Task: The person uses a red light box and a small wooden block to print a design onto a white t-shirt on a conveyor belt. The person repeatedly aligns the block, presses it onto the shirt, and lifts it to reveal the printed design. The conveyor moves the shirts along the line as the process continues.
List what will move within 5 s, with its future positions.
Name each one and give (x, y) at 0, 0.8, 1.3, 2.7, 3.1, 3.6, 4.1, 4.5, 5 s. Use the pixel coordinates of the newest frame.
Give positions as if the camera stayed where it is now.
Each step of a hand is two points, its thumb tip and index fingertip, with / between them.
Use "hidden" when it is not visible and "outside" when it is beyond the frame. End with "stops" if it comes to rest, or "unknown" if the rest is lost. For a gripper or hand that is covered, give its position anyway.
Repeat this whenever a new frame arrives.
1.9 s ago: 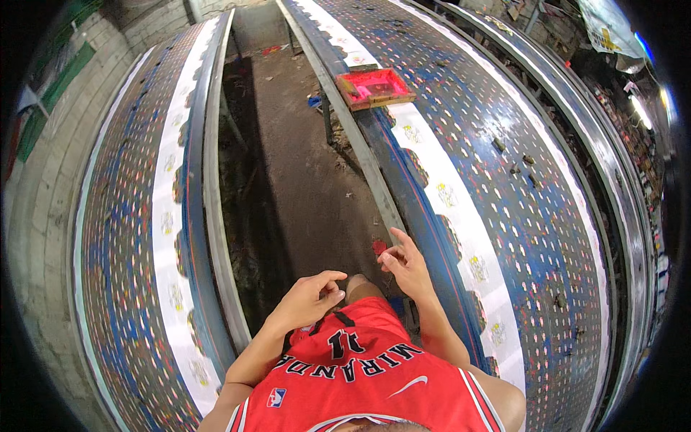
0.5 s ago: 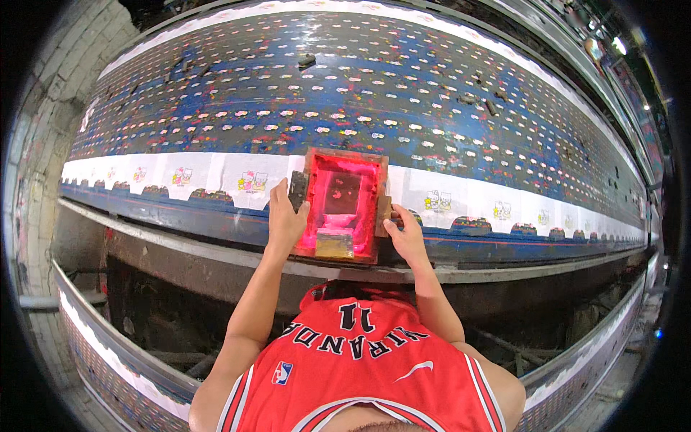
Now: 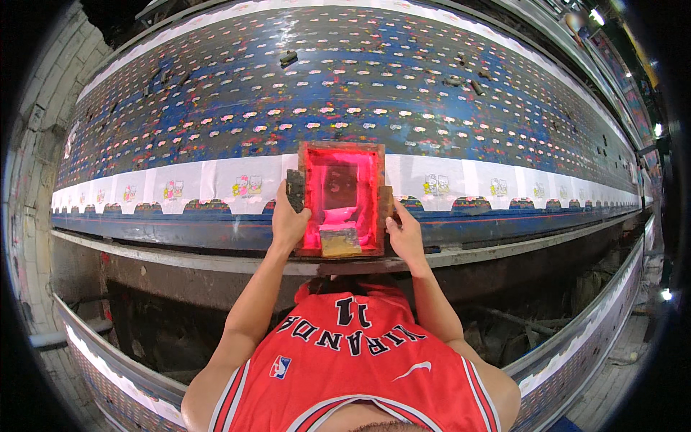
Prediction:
wooden screen-printing frame with pink ink: (341, 200) (438, 194) (456, 198) (450, 198) (449, 198) (452, 198) (507, 195) (521, 199) (519, 199)
small wooden squeegee block: (340, 242) (421, 236) (428, 238) (428, 223) (427, 178) (428, 213) (472, 207) (486, 209) (487, 210)
left hand: (307, 210)/(283, 180) (388, 206)/(370, 170) (401, 209)/(389, 180) (401, 210)/(389, 180) (404, 210)/(391, 180) (405, 211)/(393, 180) (454, 203)/(431, 171) (472, 207)/(453, 179) (471, 208)/(454, 180)
right hand: (388, 218)/(394, 198) (461, 213)/(463, 196) (467, 217)/(468, 200) (442, 229)/(439, 218) (437, 181)/(436, 173) (440, 217)/(438, 208) (487, 210)/(486, 202) (499, 215)/(499, 205) (499, 217)/(501, 206)

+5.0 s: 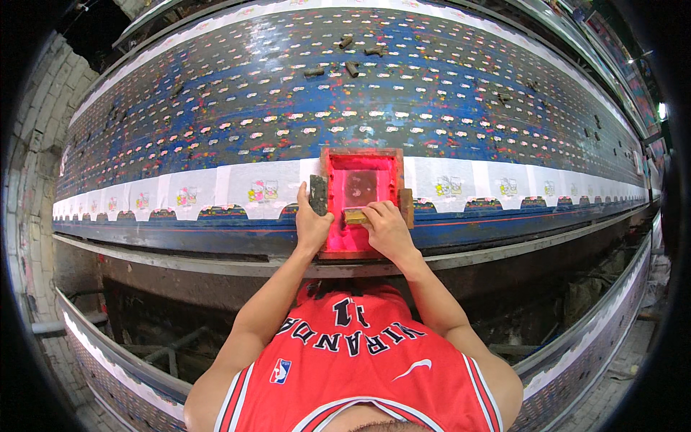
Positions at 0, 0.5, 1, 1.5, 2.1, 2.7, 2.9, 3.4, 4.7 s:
wooden screen-printing frame with pink ink: (361, 203) (359, 203) (359, 203) (360, 202) (365, 200) (443, 200) stops
small wooden squeegee block: (361, 216) (359, 216) (361, 227) (363, 163) (360, 216) (440, 215) (439, 213) (438, 213) (438, 175)
left hand: (329, 213)/(303, 182) (330, 214)/(307, 179) (329, 215)/(318, 181) (331, 212)/(319, 181) (334, 208)/(312, 174) (415, 207)/(397, 176) stops
right hand: (365, 226)/(364, 211) (366, 223)/(362, 211) (370, 234)/(364, 223) (365, 168)/(363, 161) (372, 222)/(367, 210) (450, 223)/(452, 210) (450, 222)/(452, 209) (450, 223)/(452, 211) (450, 180)/(450, 175)

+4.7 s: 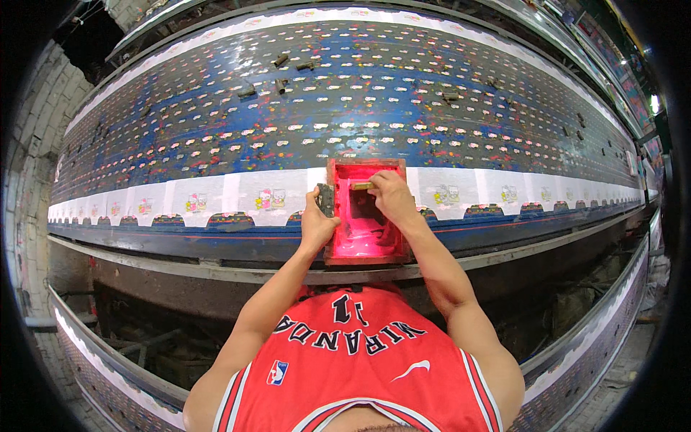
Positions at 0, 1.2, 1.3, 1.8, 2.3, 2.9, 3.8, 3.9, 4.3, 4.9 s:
wooden screen-printing frame with pink ink: (366, 211) (444, 207) (443, 209) (442, 209) (442, 209) (442, 209) (492, 203) (499, 205) stops
small wooden squeegee block: (366, 186) (448, 225) (449, 225) (449, 228) (451, 228) (446, 179) (498, 215) (506, 216) stops
left hand: (340, 219)/(317, 190) (416, 216)/(395, 182) (417, 216)/(396, 184) (418, 217)/(397, 186) (417, 219)/(398, 186) (420, 217)/(398, 186) (470, 212)/(450, 182) (479, 213)/(459, 185) (484, 213)/(468, 187) (487, 212)/(471, 188)
right hand: (373, 190)/(372, 184) (453, 232)/(454, 220) (454, 232)/(454, 220) (456, 234)/(454, 222) (458, 235)/(456, 225) (450, 183)/(450, 179) (502, 222)/(501, 211) (509, 222)/(509, 212) (513, 226)/(512, 214) (512, 227)/(512, 214)

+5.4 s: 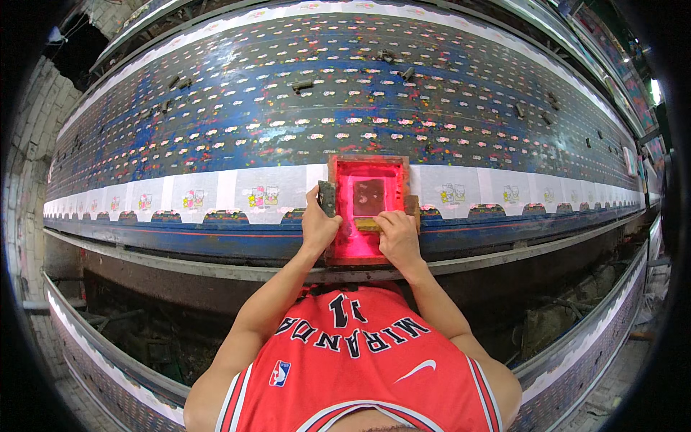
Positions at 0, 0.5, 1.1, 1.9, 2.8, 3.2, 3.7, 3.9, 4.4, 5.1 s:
wooden screen-printing frame with pink ink: (368, 210) (367, 210) (366, 210) (368, 210) (445, 208) (446, 208) (445, 208) (446, 207) (450, 205) (504, 206)
small wooden squeegee block: (371, 224) (370, 226) (366, 228) (371, 224) (453, 223) (457, 224) (452, 200) (451, 177) (457, 218) (512, 216)
left hand: (338, 215)/(316, 187) (335, 217)/(315, 187) (336, 216)/(314, 190) (336, 217)/(310, 187) (419, 214)/(401, 187) (422, 214)/(403, 189) (421, 215)/(402, 189) (420, 214)/(402, 188) (424, 215)/(399, 183) (487, 212)/(470, 186)
right hand: (382, 232)/(376, 219) (380, 235)/(375, 221) (379, 232)/(372, 221) (383, 232)/(377, 221) (462, 232)/(459, 219) (465, 232)/(462, 222) (459, 204)/(456, 196) (456, 181)/(454, 176) (465, 225)/(462, 215) (517, 223)/(516, 212)

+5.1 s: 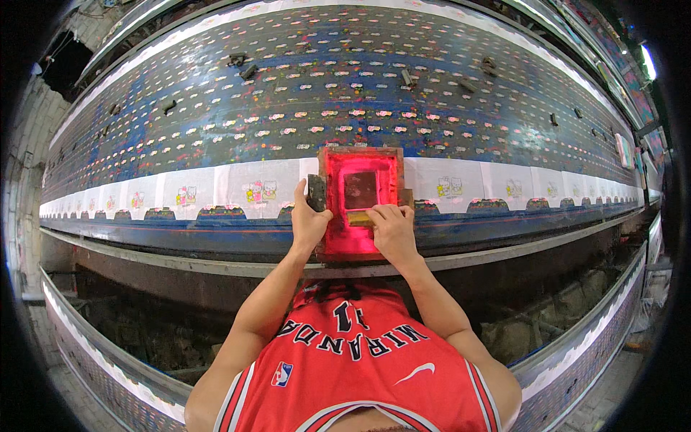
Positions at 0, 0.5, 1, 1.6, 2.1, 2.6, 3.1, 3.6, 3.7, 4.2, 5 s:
wooden screen-printing frame with pink ink: (361, 203) (359, 203) (359, 203) (360, 204) (378, 197) (445, 201) (442, 201) (444, 201) (444, 202) (444, 201) (498, 198)
small wooden squeegee block: (363, 217) (363, 219) (364, 220) (361, 164) (382, 215) (453, 215) (452, 216) (453, 225) (453, 227) (447, 170) (505, 207)
left hand: (327, 211)/(301, 180) (326, 211)/(306, 181) (328, 212)/(307, 183) (329, 211)/(307, 181) (345, 208)/(316, 176) (416, 207)/(394, 179) (415, 207)/(396, 180) (418, 208)/(398, 179) (415, 208)/(398, 180) (418, 208)/(397, 180) (479, 205)/(460, 180)
right hand: (375, 227)/(369, 212) (373, 228)/(368, 214) (374, 230)/(369, 217) (371, 169)/(365, 164) (396, 222)/(390, 211) (462, 223)/(458, 211) (462, 225)/(458, 214) (463, 231)/(460, 222) (461, 231)/(457, 222) (452, 176)/(449, 170) (510, 215)/(509, 206)

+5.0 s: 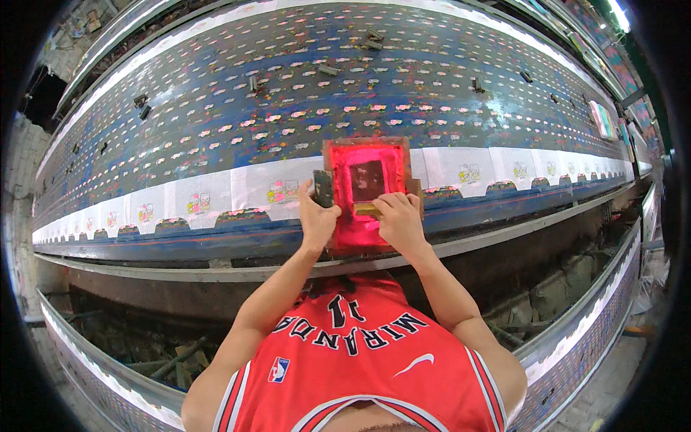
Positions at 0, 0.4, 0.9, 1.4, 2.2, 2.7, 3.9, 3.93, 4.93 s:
wooden screen-printing frame with pink ink: (367, 195) (388, 196) (389, 196) (388, 197) (412, 187) (466, 187) (466, 192) (466, 191) (512, 179)
small wooden squeegee block: (370, 207) (393, 209) (394, 209) (387, 175) (421, 205) (471, 201) (468, 174) (467, 169) (517, 189)
left hand: (337, 207)/(310, 180) (358, 206)/(332, 181) (359, 209)/(335, 179) (358, 208)/(333, 177) (384, 205)/(352, 173) (442, 196)/(425, 165) (444, 201)/(427, 171) (444, 201)/(427, 171) (493, 186)/(482, 157)
right hand: (381, 216)/(375, 205) (405, 217)/(398, 205) (406, 218)/(400, 206) (397, 180)/(392, 173) (434, 211)/(427, 200) (480, 207)/(477, 196) (475, 182)/(473, 174) (473, 174)/(472, 166) (521, 194)/(521, 185)

